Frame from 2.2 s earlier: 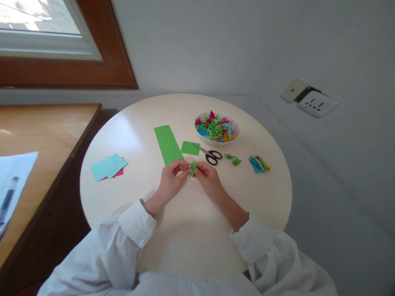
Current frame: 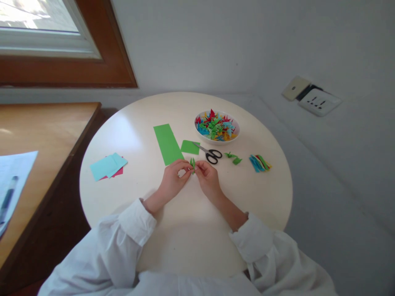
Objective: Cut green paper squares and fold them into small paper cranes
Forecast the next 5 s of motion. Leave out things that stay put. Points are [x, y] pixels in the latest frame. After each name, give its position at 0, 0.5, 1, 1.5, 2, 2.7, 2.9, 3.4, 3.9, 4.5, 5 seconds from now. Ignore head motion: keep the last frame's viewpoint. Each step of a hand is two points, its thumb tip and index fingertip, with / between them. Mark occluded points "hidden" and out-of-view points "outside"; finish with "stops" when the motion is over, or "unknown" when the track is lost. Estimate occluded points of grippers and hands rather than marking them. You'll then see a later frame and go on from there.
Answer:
left hand: [192, 170]/[194, 171] [195, 169]/[192, 169] [195, 167]/[192, 168] [193, 167]/[190, 167] [193, 167]/[191, 165] [193, 167]/[197, 161] [191, 167]/[196, 162] [193, 166]/[193, 168] [193, 165]/[189, 171] [192, 162]/[187, 171] [186, 159]/[183, 162]
right hand: [193, 166]/[193, 166] [193, 167]/[193, 166] [193, 166]/[193, 165] [192, 165]/[192, 165] [193, 165]/[196, 163] [193, 165]/[191, 164] [192, 166]/[191, 165] [191, 165]/[193, 167] [190, 167]/[192, 175] [186, 170]/[192, 178] [192, 165]/[193, 170]

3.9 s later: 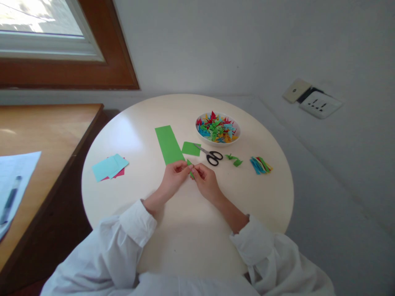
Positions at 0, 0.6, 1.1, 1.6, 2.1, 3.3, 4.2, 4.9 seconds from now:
small green partly folded origami paper: [191, 168] [191, 168] [189, 163] [190, 164] [190, 163] [191, 155] [189, 158] [191, 158]
left hand: [194, 166]/[190, 172] [193, 164]/[188, 172] [186, 160]/[183, 163] [188, 162]/[186, 165] [187, 161]/[184, 160] [191, 155]/[188, 156] stops
right hand: [191, 168]/[193, 176] [187, 171]/[192, 179] [193, 167]/[193, 171] [193, 165]/[192, 170] [196, 163]/[195, 167] [192, 157]/[191, 158] [192, 160]/[196, 154] [193, 161]/[190, 154]

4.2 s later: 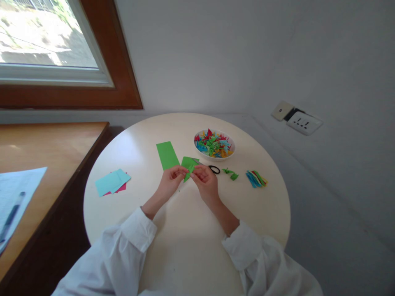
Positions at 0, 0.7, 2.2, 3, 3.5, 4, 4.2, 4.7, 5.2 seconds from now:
right hand: [190, 175]/[194, 169] [191, 175]/[189, 169] [191, 175]/[190, 175] [191, 176]/[191, 176] [189, 177]/[193, 175] [187, 177]/[187, 180] [187, 178]/[187, 182] [186, 179]/[186, 183] [192, 174]/[193, 176]

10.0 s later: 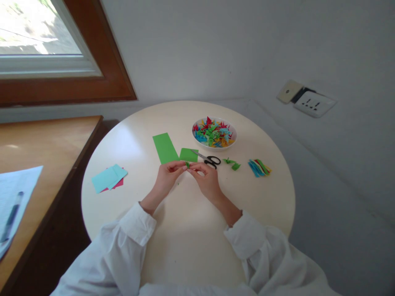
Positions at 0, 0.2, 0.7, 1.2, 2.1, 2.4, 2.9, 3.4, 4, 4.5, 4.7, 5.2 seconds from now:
small green partly folded origami paper: [188, 165] [188, 165] [187, 165] [187, 164] [186, 165] [186, 165] [186, 170] stops
left hand: [189, 167]/[187, 164] [190, 169]/[187, 164] [189, 167]/[188, 164] [190, 168]/[188, 166] [188, 167]/[186, 166] [188, 167]/[186, 167] [189, 168]/[190, 169] [187, 168]/[187, 171] [189, 170]/[187, 176] [190, 171]/[189, 177] [191, 171]/[189, 176] [190, 168]/[188, 172]

